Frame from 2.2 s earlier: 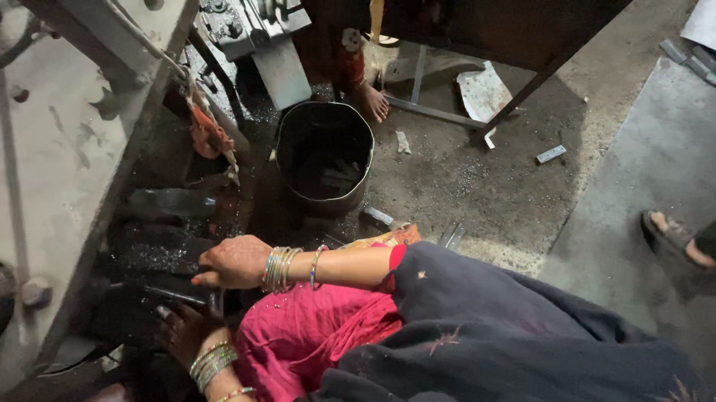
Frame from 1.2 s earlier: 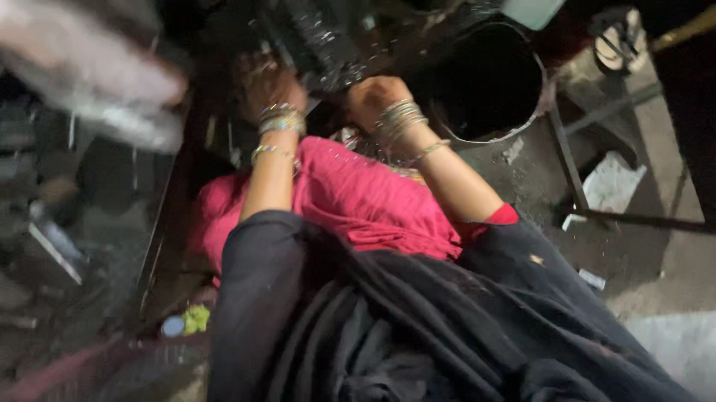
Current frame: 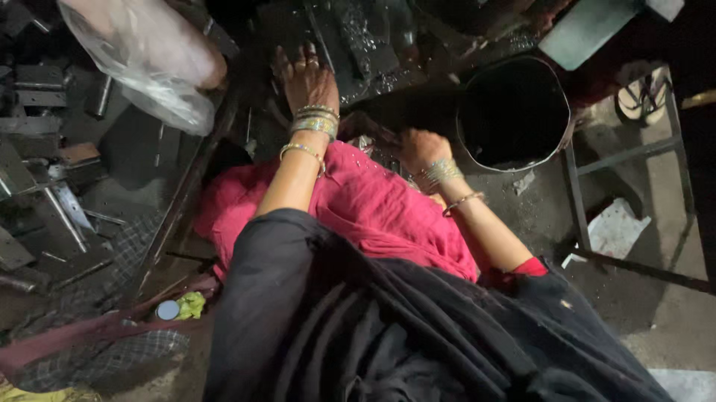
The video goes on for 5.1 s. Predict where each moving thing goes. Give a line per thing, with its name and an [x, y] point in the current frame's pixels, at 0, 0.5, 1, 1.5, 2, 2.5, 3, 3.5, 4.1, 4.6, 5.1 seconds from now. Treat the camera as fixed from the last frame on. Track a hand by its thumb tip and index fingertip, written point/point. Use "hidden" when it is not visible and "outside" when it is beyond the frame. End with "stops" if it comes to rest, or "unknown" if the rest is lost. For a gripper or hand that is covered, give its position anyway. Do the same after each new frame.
metal lever handle: [386, 135] [384, 125] [395, 135] [382, 107] [383, 107] [415, 115] [371, 99] [380, 107] [390, 121] [398, 140] [400, 140]
steel hinge: [304, 39] [302, 23] hidden hidden hidden hidden hidden hidden hidden hidden hidden
steel hinge: hidden hidden hidden hidden [145, 142] [296, 137] [327, 87] [317, 62] [319, 45] [320, 37] [320, 39]
left hand: [326, 66]/[320, 49] [319, 37]/[315, 27] [312, 69]/[302, 56] [177, 151]/[157, 144] [153, 145]/[128, 139] [285, 148]/[292, 140] [312, 92]/[303, 69] [337, 93]/[329, 83] [333, 79]/[323, 68] [333, 66]/[327, 51] [332, 59]/[325, 44]
right hand: [391, 146]/[409, 146] [388, 141]/[411, 143] [403, 141]/[417, 139] [392, 82]/[406, 82] [392, 82]/[409, 84] [310, 172]/[312, 131] [370, 106]/[378, 86] [397, 120]/[407, 121] [394, 133]/[416, 128] [398, 143]/[417, 138] [400, 157]/[418, 156]

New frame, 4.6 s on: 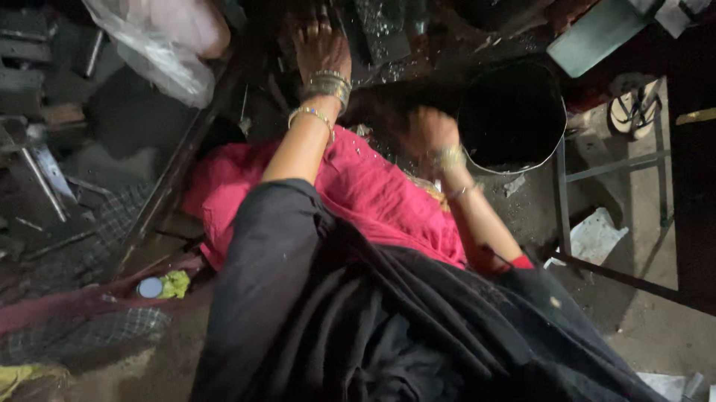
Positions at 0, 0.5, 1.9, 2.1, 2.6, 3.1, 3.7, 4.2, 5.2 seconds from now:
metal lever handle: [397, 128] [399, 128] [394, 132] [393, 130] [391, 97] [397, 102] [388, 96] [388, 115] [389, 109]
steel hinge: [327, 13] [327, 15] hidden hidden [317, 25] [324, 27] [321, 24] [321, 22] outside
right hand: [397, 132]/[416, 128] [399, 145]/[416, 146] [394, 142]/[409, 148] [394, 138]/[415, 139] [396, 78]/[420, 79] [412, 56]/[426, 73] [400, 67]/[417, 85] [398, 114]/[409, 120] [398, 117]/[418, 133]

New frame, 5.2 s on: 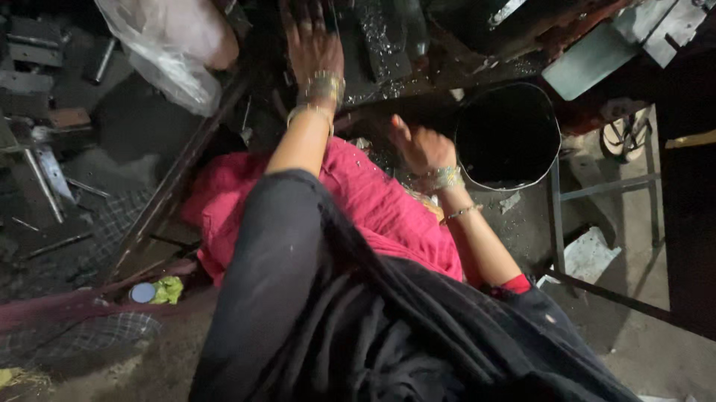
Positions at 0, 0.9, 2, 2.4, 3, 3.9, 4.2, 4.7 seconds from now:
metal lever handle: [386, 125] [389, 148] [390, 105] [384, 104] [416, 119] [390, 127] [393, 152] [391, 148]
steel hinge: hidden hidden hidden [131, 121] [305, 137] [328, 48] [327, 55] [326, 43]
left hand: [338, 32]/[331, 14] [338, 56]/[326, 29] [115, 65]/[107, 62] [131, 133]/[119, 111] [297, 148]/[295, 133] [340, 87]/[336, 80] [345, 79]/[342, 60] [343, 70]/[338, 49]
right hand: [395, 133]/[413, 150] [394, 148]/[411, 155] [401, 83]/[420, 96] [387, 81]/[400, 87] [318, 163]/[317, 128] [393, 143]/[408, 136] [396, 165]/[405, 161] [395, 157]/[408, 148]

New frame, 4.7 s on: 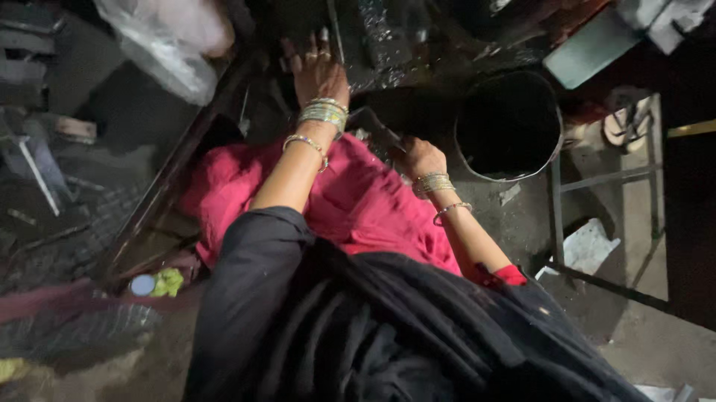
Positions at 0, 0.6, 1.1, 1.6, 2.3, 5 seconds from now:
metal lever handle: [392, 137] [390, 119] [386, 113] [389, 110] [389, 133] [385, 140]
steel hinge: [324, 30] [315, 3] [314, 15] [325, 22] [325, 29] [308, 19]
left hand: [342, 58]/[337, 36] [331, 23]/[325, 20] [327, 49]/[324, 33] [363, 37]/[358, 19] [343, 72]/[335, 54] [336, 24]/[332, 6]
right hand: [395, 147]/[408, 138] [395, 142]/[416, 136] [393, 118]/[412, 113] [399, 89]/[414, 93] [394, 132]/[411, 129] [393, 137]/[410, 155]

